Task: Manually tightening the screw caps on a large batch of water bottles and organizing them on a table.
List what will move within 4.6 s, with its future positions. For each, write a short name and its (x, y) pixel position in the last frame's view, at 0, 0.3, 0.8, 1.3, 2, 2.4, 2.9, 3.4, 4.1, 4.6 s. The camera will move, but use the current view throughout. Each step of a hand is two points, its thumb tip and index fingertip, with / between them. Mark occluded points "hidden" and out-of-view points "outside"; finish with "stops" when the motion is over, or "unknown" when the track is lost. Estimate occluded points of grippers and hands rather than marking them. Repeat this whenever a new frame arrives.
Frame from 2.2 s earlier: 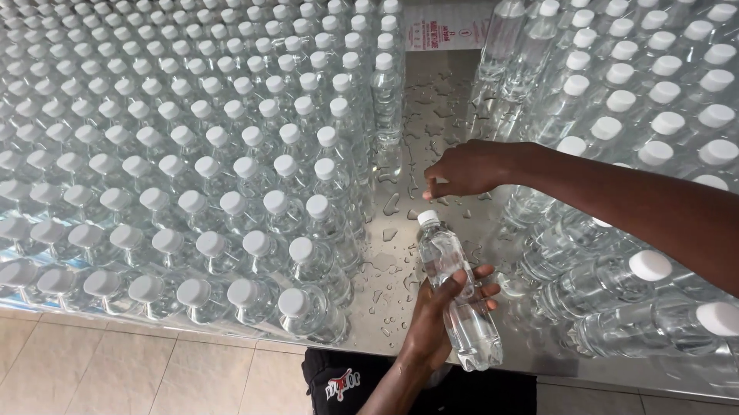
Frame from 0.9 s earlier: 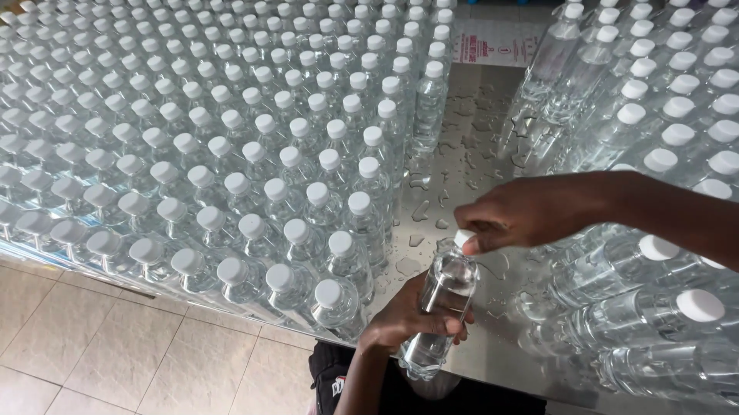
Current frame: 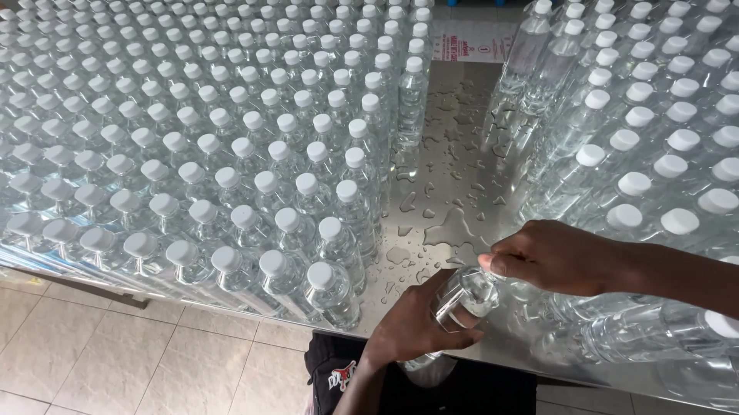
clear water bottle with white cap: (460, 309) (451, 349) (450, 348) (462, 270) (416, 153) (406, 123) stops
clear water bottle with white cap: (554, 194) (554, 194) (554, 194) (554, 194) (554, 194) (554, 194) (550, 196) (508, 244) (470, 270) (462, 267)
left hand: (481, 337)/(470, 276) (450, 387)/(483, 355) (436, 372)/(508, 342) (473, 292)/(452, 234) (483, 281)/(431, 220) (478, 278)/(439, 221) (479, 282)/(441, 225) (493, 288)/(464, 234) (474, 265)/(478, 253) (470, 268)/(473, 249)
right hand: (486, 261)/(535, 271) (494, 346)/(482, 295) (475, 279)/(497, 293) (468, 215)/(502, 236) (408, 120)/(418, 105) (398, 98)/(407, 79) (559, 167)/(567, 157) (497, 222)/(488, 204) (448, 197)/(462, 201) (453, 193)/(462, 202)

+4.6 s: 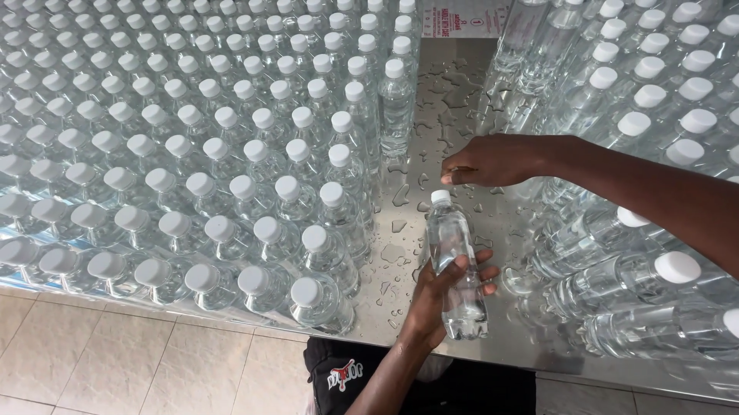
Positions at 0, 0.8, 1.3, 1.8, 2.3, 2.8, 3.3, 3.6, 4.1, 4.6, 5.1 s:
clear water bottle with white cap: (456, 265) (442, 271) (437, 301) (462, 354) (457, 310) (445, 253) (402, 147) (393, 131) stops
clear water bottle with white cap: (575, 242) (575, 242) (575, 242) (575, 242) (575, 242) (575, 242) (575, 242) (575, 242) (577, 248) (510, 276) (471, 273)
left hand: (465, 260)/(468, 239) (466, 282)/(453, 244) (429, 315)/(469, 292) (423, 358)/(525, 363) (476, 334)/(475, 267) (468, 272)/(414, 220) (483, 298)/(437, 232) (476, 296)/(432, 230) (496, 307)/(462, 239) (528, 343)/(475, 237) (483, 270)/(491, 265)
right hand: (446, 181)/(456, 189) (437, 197)/(488, 188) (465, 220)/(501, 229) (518, 319)/(512, 277) (496, 223)/(520, 229) (440, 207)/(454, 212) (393, 111)/(409, 109) (390, 119)/(400, 83) (588, 224)/(599, 206) (519, 260)/(495, 247) (474, 161)/(472, 157)

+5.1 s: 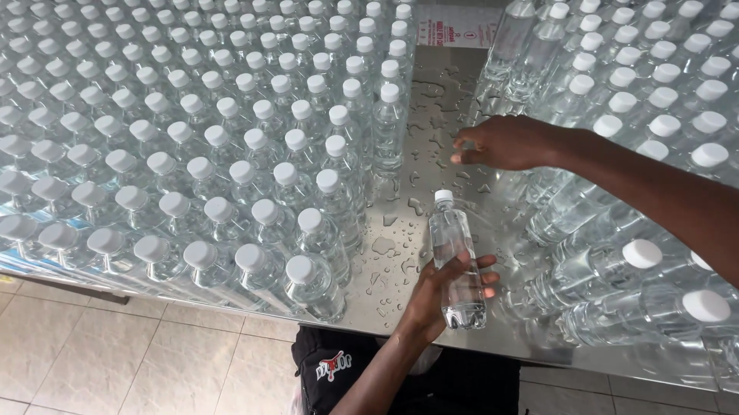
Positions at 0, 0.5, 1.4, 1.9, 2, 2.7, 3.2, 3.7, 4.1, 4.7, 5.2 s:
clear water bottle with white cap: (457, 261) (447, 252) (433, 301) (432, 289) (436, 286) (450, 275) (442, 273) (440, 294) (445, 280) (445, 298) (443, 351)
left hand: (468, 256)/(476, 254) (467, 271)/(459, 247) (422, 313)/(476, 297) (430, 318)/(462, 284) (433, 319)/(465, 281) (468, 315)/(452, 257) (462, 309)/(447, 254) (444, 338)/(457, 272) (452, 324)/(446, 248) (453, 344)/(464, 273) (422, 386)/(481, 364)
right hand: (463, 156)/(461, 153) (455, 185)/(438, 173) (494, 246)/(463, 232) (477, 217)/(446, 204) (473, 216)/(448, 207) (481, 210)/(442, 206) (472, 200)/(439, 205) (485, 265)/(477, 237) (500, 260)/(479, 221) (496, 278)/(483, 231) (490, 302)/(495, 296)

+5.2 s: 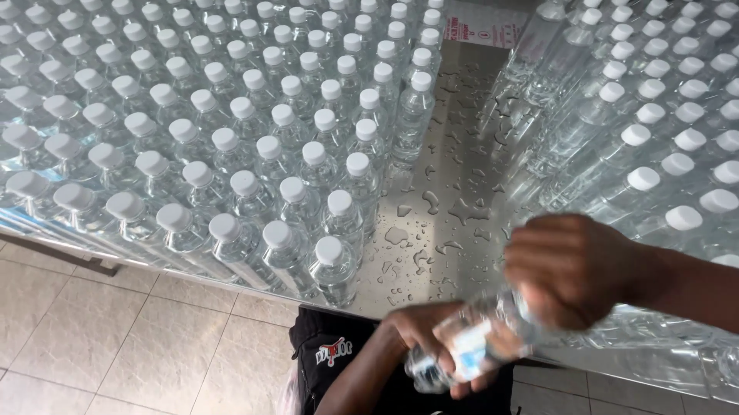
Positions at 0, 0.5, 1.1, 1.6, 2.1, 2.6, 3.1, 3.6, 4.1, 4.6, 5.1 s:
clear water bottle with white cap: (476, 340) (475, 259) (431, 180) (408, 148) stops
clear water bottle with white cap: (618, 284) (618, 284) (618, 284) (618, 284) (612, 276) (527, 297) (504, 294) (499, 295) (504, 307) (506, 322) (499, 369)
left hand: (446, 373)/(504, 356) (469, 296)/(455, 237) (480, 260)/(426, 197) (476, 265)/(440, 206) (493, 283)/(469, 222) (522, 331)/(497, 244) (493, 335)/(496, 258) (478, 343)/(490, 263) (476, 359)/(491, 276) (487, 368)/(505, 291) (455, 400)/(513, 384)
right hand: (530, 295)/(526, 291) (501, 210)/(517, 225) (421, 149)/(435, 137) (443, 138)/(443, 102) (624, 269)/(621, 253) (527, 259)/(514, 251) (542, 256)/(589, 277) (539, 295)/(549, 269) (547, 311)/(546, 276) (556, 305)/(562, 274) (575, 333)/(555, 326)

